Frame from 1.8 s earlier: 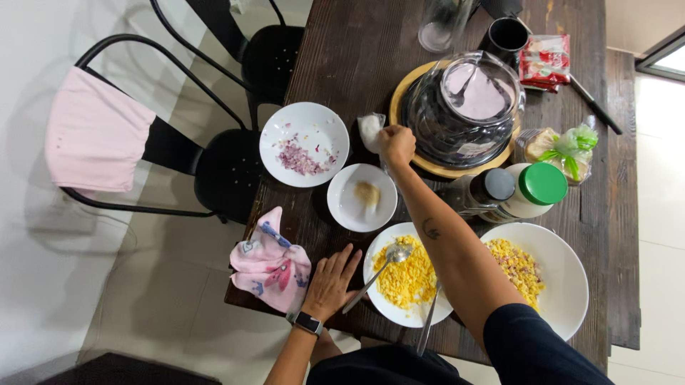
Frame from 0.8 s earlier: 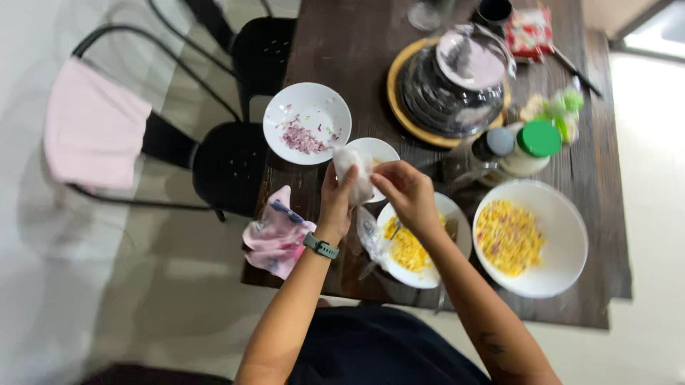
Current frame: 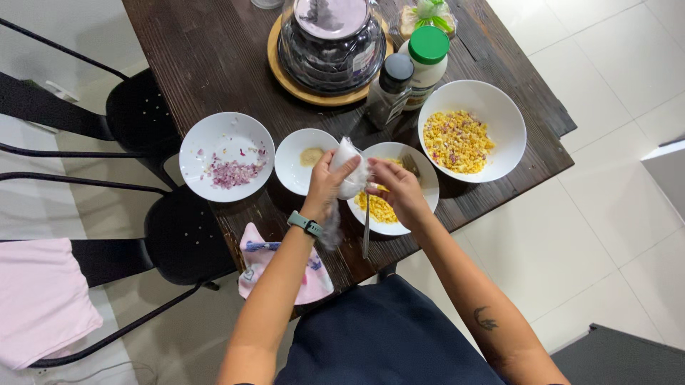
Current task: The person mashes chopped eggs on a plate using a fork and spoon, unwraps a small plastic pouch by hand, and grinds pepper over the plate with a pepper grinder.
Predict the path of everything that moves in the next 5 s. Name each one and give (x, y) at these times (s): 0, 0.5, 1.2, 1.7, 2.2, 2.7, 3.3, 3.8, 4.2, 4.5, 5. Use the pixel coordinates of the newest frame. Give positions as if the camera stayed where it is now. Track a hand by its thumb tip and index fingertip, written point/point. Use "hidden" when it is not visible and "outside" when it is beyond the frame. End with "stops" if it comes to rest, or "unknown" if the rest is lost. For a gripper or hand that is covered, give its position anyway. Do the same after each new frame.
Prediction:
small plastic pouch of white powder: (349, 171) (365, 174) (348, 162) (351, 156) (355, 152) (341, 186) (323, 205) (333, 200) (357, 196) stops
left hand: (355, 158)/(351, 151) (345, 155)/(363, 148) (331, 157)/(340, 137) (330, 152)/(344, 130) (328, 146)/(346, 126) (311, 174)/(333, 160) (288, 192)/(311, 174) (297, 186)/(323, 169) (325, 180)/(349, 165) (326, 179)/(347, 163) (321, 179)/(342, 164)
right hand: (383, 167)/(371, 164) (385, 166)/(379, 160) (360, 155)/(362, 154) (364, 153)/(369, 142) (357, 150)/(360, 146) (412, 160)/(415, 158) (408, 180)/(412, 178) (406, 200)/(404, 189) (370, 187)/(370, 182) (357, 190)/(356, 184) (373, 178)/(376, 175)

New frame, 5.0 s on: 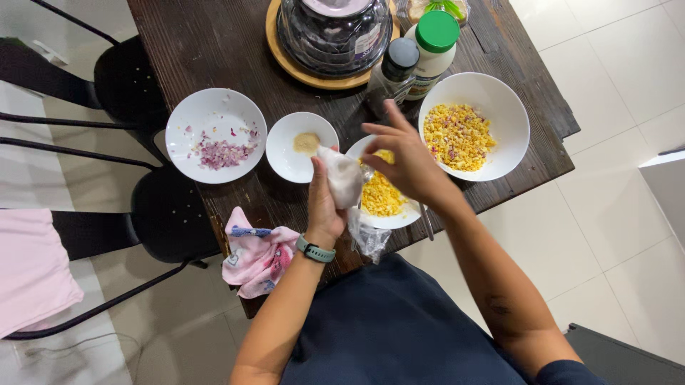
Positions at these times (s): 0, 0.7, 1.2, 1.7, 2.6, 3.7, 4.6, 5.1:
small plastic pouch of white powder: (342, 180) (318, 177) (302, 90) (304, 79) (300, 96) stops
clear pepper grinder bottle: (391, 82) (391, 82) (391, 82) (391, 82) (391, 82) (422, 158) (436, 168) (414, 127)
round dark grinder cap: (402, 52) (402, 52) (402, 52) (402, 52) (402, 52) (380, 133) hidden hidden
left hand: (311, 161)/(335, 148) (286, 161)/(313, 149) (278, 90)/(313, 81) (302, 91)/(306, 90) (372, 78)/(344, 11) (401, 154)/(387, 111) (397, 208)/(378, 149) (410, 171)/(393, 141)
right hand: (366, 165)/(369, 162) (398, 191)/(397, 185) (310, 124)/(321, 80) (316, 104)/(320, 79) (359, 180)/(350, 165) (456, 166)/(429, 154) (466, 163)/(475, 139) (402, 122)/(445, 80)

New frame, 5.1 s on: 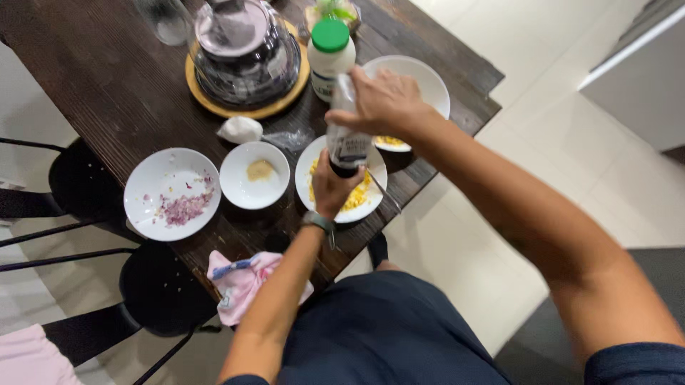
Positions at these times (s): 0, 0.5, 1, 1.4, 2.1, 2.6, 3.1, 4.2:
clear pepper grinder bottle: (348, 128) (363, 139) (353, 161) (358, 162) (373, 153) (380, 145) (372, 149) (387, 138)
left hand: (363, 168)/(338, 147) (348, 186)/(340, 136) (345, 187)/(352, 138) (349, 190)/(356, 138) (353, 190)/(356, 130) (360, 182)/(361, 125) (366, 191)/(360, 131) (371, 192)/(350, 138)
right hand: (327, 126)/(352, 80) (375, 149)/(380, 129) (374, 157)/(334, 135) (381, 163)/(347, 133) (403, 167)/(387, 119) (385, 134)/(412, 115) (387, 165)/(389, 106) (399, 144)/(385, 96)

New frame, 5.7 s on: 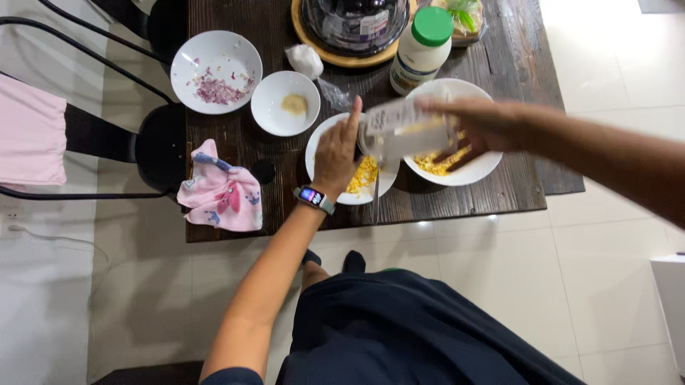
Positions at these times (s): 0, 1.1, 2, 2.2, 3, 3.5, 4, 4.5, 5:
clear pepper grinder bottle: (405, 130) (397, 132) (385, 151) (381, 149) (385, 152) (396, 157) (403, 132) (401, 136) (393, 126)
left hand: (370, 156)/(354, 103) (360, 169)/(378, 101) (352, 184)/(380, 122) (352, 186)/(373, 117) (363, 177)/(360, 108) (363, 187)/(381, 119) (365, 175)/(363, 101) (368, 157)/(373, 82) (371, 177)/(380, 102)
right hand: (421, 100)/(428, 115) (407, 131)/(430, 108) (401, 169)/(409, 120) (400, 162)/(404, 113) (407, 157)/(390, 116) (421, 170)/(399, 121) (424, 147)/(434, 105) (416, 142)/(429, 112) (400, 157)/(417, 102)

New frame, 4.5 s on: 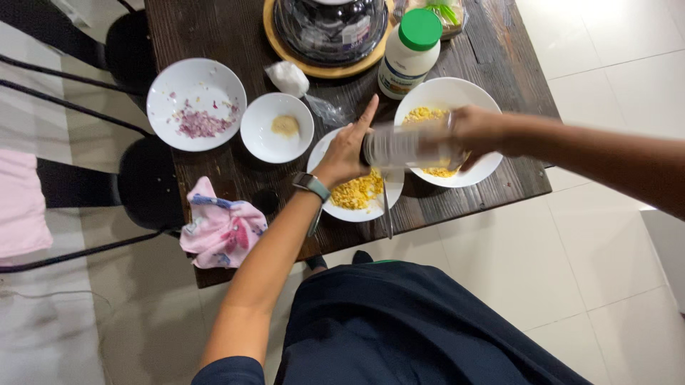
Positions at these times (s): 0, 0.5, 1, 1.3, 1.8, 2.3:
clear pepper grinder bottle: (409, 144) (399, 135) (402, 144) (404, 133) (404, 131) (394, 141)
left hand: (376, 168)/(371, 91) (381, 187)/(381, 111) (377, 179)/(384, 104) (375, 170)/(388, 96) (379, 174)/(387, 99) (372, 185)/(380, 142)
right hand: (429, 152)/(435, 116) (414, 169)/(422, 108) (421, 158)/(435, 109) (430, 150)/(415, 104) (429, 138)/(406, 116) (434, 148)/(396, 140)

